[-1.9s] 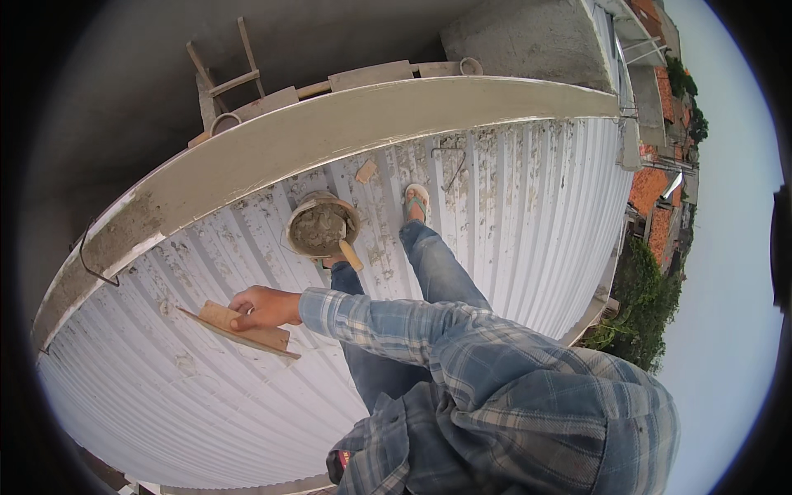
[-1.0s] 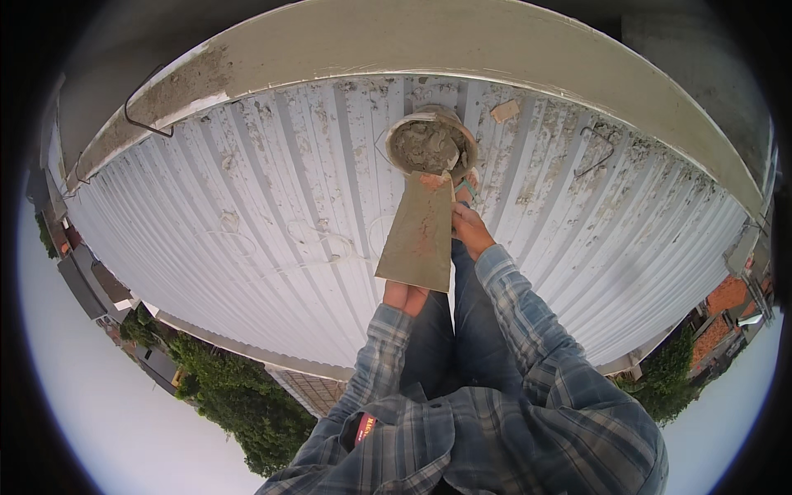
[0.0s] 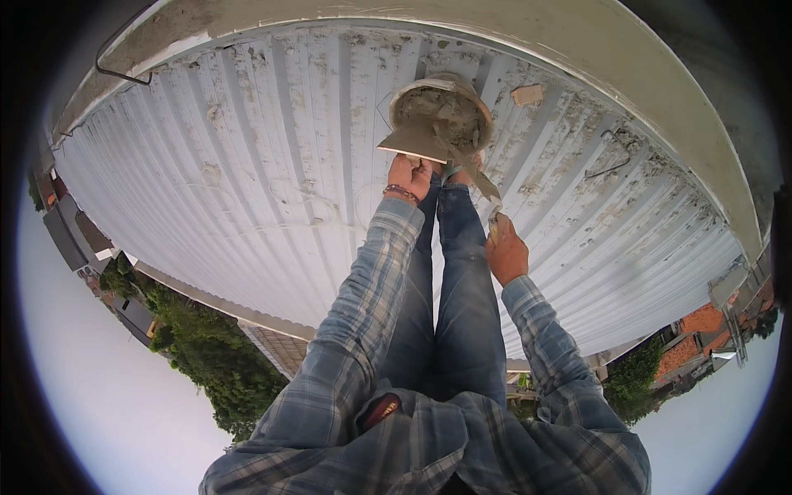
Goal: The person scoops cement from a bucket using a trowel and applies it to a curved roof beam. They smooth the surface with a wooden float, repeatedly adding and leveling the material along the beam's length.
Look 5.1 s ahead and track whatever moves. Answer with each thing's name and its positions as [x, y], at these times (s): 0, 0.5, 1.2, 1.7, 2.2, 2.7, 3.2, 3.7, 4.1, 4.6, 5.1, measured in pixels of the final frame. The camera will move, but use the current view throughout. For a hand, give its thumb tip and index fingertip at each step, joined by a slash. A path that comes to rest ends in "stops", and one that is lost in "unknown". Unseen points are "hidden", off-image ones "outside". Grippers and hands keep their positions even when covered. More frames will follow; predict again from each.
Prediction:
wooden plastering float: [416, 140] [421, 147] [369, 226] [336, 342] [253, 307] [145, 337] [156, 389] [346, 342] [350, 362] [301, 385] [289, 319]
pointed trowel with wooden handle: [488, 193] [477, 148] [465, 140] stops
left hand: [404, 145]/[411, 140] [412, 151]/[423, 149] [359, 242]/[366, 233] [332, 308]/[338, 302] [263, 293]/[268, 284] [170, 359]/[161, 344] [162, 411]/[161, 400] [135, 382]/[135, 377] unknown
right hand: [489, 236]/[498, 214] [481, 182]/[489, 159] [466, 172]/[476, 161] [506, 189]/[520, 182] [531, 270]/[531, 255] [277, 327]/[274, 295] [161, 380]/[155, 359] [374, 382]/[342, 323] [366, 383]/[330, 338] [331, 416]/[303, 369] [341, 347]/[316, 306]

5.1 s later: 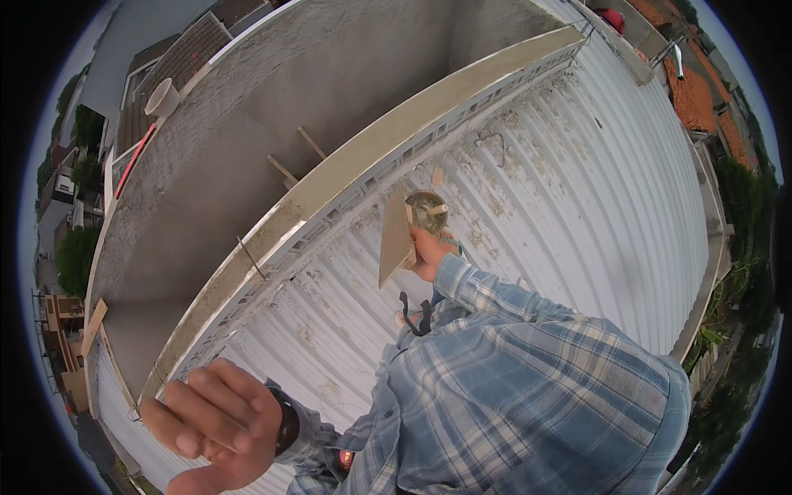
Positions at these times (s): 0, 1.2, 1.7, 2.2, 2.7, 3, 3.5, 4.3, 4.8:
wooden plastering float: [396, 238] [436, 428] [404, 424] [347, 424] [323, 413] [309, 417] [275, 397] [266, 385] [272, 375]
pointed trowel with wooden handle: [434, 210] [434, 210] [434, 210] [434, 210] [434, 210] [434, 210] [434, 210] [383, 279] [361, 309]
bucket of cement: [424, 213] [428, 221] [409, 229] [328, 287] [307, 291] [312, 293] [302, 293] stops
bent rebar clamp: [249, 254] [249, 254] [249, 254] [249, 254] [249, 254] [249, 254] [249, 254] [226, 273] [220, 281]
left hand: [186, 458]/[202, 400] [439, 435]/[442, 431] [408, 433]/[411, 429] [347, 433]/[351, 429] [321, 423]/[327, 419] [307, 424]/[314, 421] [272, 406]/[279, 403] [262, 397]/[269, 394] [268, 386]/[277, 383]
right hand: [414, 224]/[402, 228] [432, 244]/[431, 242] [424, 237]/[427, 225] [335, 279]/[345, 274] [320, 303]/[323, 297] [324, 312]/[327, 306] [309, 297]/[315, 286] [231, 287]/[232, 269] [319, 313]/[327, 317]

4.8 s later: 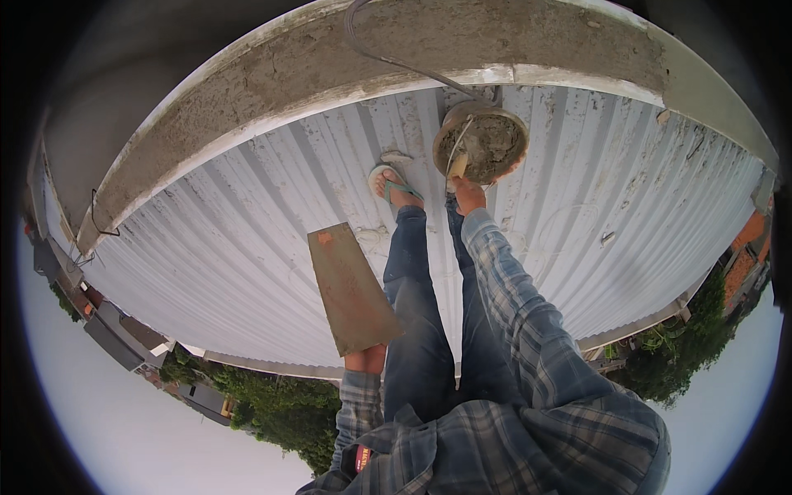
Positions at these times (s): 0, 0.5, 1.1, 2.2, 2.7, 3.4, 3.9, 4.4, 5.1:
wooden plastering float: [351, 290] [373, 286] [400, 267] [395, 281] [393, 282] [392, 279] [389, 288] [386, 293] [391, 282]
pointed trowel with wooden handle: [463, 161] [493, 165] [517, 184] [538, 69] [564, 60] [548, 79] [510, 175] [476, 168] [619, 112]
left hand: [351, 323]/[361, 306] [370, 318]/[375, 301] [386, 300]/[392, 287] [387, 310]/[395, 300] [384, 310]/[394, 299] [381, 311]/[388, 298] [377, 317]/[388, 308] [377, 321]/[387, 311] [379, 312]/[387, 299]
right hand: [457, 173]/[456, 178] [498, 168]/[493, 180] [516, 218]/[529, 203] [559, 119]/[544, 127] [565, 113]/[548, 118] [530, 121]/[552, 114] [505, 195]/[512, 189] [477, 184]/[473, 190] [604, 167]/[622, 150]

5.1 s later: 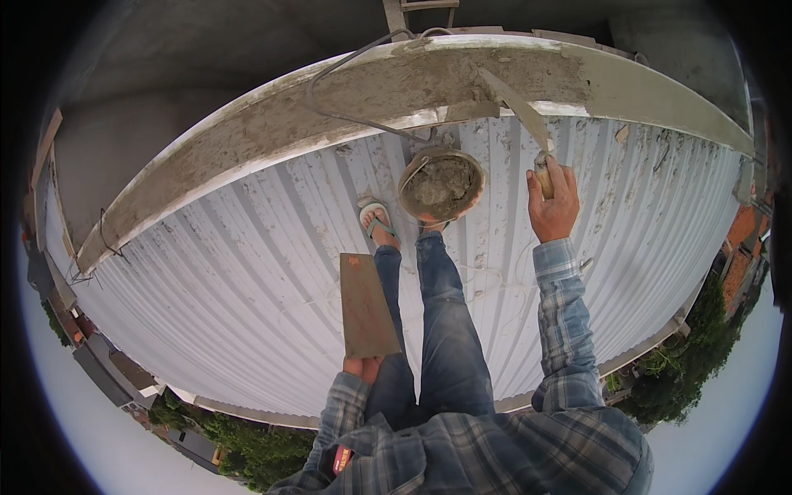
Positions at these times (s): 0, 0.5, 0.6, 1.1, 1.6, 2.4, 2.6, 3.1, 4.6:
wooden plastering float: [368, 308] [353, 309] [355, 310] [355, 320] [359, 305] [344, 303] [344, 303] [437, 241] [586, 88]
pointed trowel with wooden handle: [530, 127] [521, 203] [503, 226] [432, 200] [498, 195] [498, 205] [449, 225] hidden [422, 201]
left hand: [357, 334]/[365, 325] [348, 334]/[360, 324] [346, 334]/[358, 326] [349, 343]/[360, 336] [350, 331]/[359, 322] [338, 325]/[352, 318] [337, 327]/[349, 319] [416, 283]/[436, 274] [356, 247]/[328, 219]
right hand: [535, 180]/[549, 162] [507, 242]/[514, 227] [493, 255]/[499, 246] [431, 215]/[428, 218] [490, 239]/[492, 228] [472, 229]/[477, 219] [441, 237]/[438, 236] [447, 261]/[427, 248] [589, 103]/[604, 98]

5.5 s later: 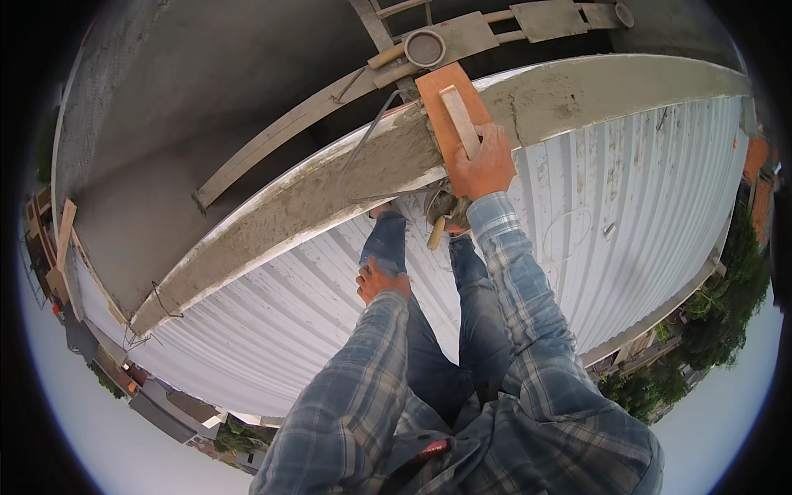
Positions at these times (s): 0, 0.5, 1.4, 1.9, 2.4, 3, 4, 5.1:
wooden plastering float: [457, 120] [540, 92] [575, 89] [480, 114] [462, 110] [564, 99] [550, 56] [497, 103]
right hand: [467, 146]/[477, 130] [545, 109]/[559, 99] [584, 96]/[597, 86] [488, 131]/[501, 116] [476, 134]/[488, 121] [582, 100]/[592, 86] [559, 55]/[565, 38] [502, 122]/[513, 108]

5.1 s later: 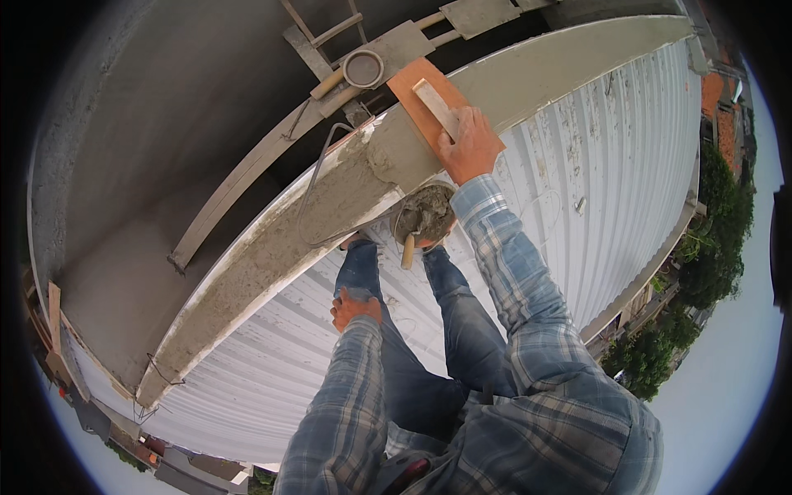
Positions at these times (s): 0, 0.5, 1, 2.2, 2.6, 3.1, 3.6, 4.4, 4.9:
wooden plastering float: [442, 114] [577, 55] [583, 46] [469, 102] [525, 153] [547, 106] [480, 151] [561, 220] [570, 246]
bent rebar clamp: [298, 223] [298, 223] [298, 223] [298, 223] [298, 223] [298, 223] [298, 223] [298, 223] [428, 160]
left hand: [372, 303]/[342, 289] [371, 303]/[340, 289] [366, 309]/[334, 293] [365, 313]/[335, 298] [365, 305]/[336, 290] [354, 305]/[324, 285] [366, 308]/[334, 291] [339, 267]/[310, 268] [470, 174]/[417, 161]
right hand: [449, 131]/[458, 115] [577, 65]/[588, 61] [586, 53]/[597, 47] [482, 105]/[494, 89] [535, 170]/[530, 143] [566, 109]/[568, 94] [486, 162]/[491, 139] [579, 225]/[561, 205] [587, 244]/[571, 230]

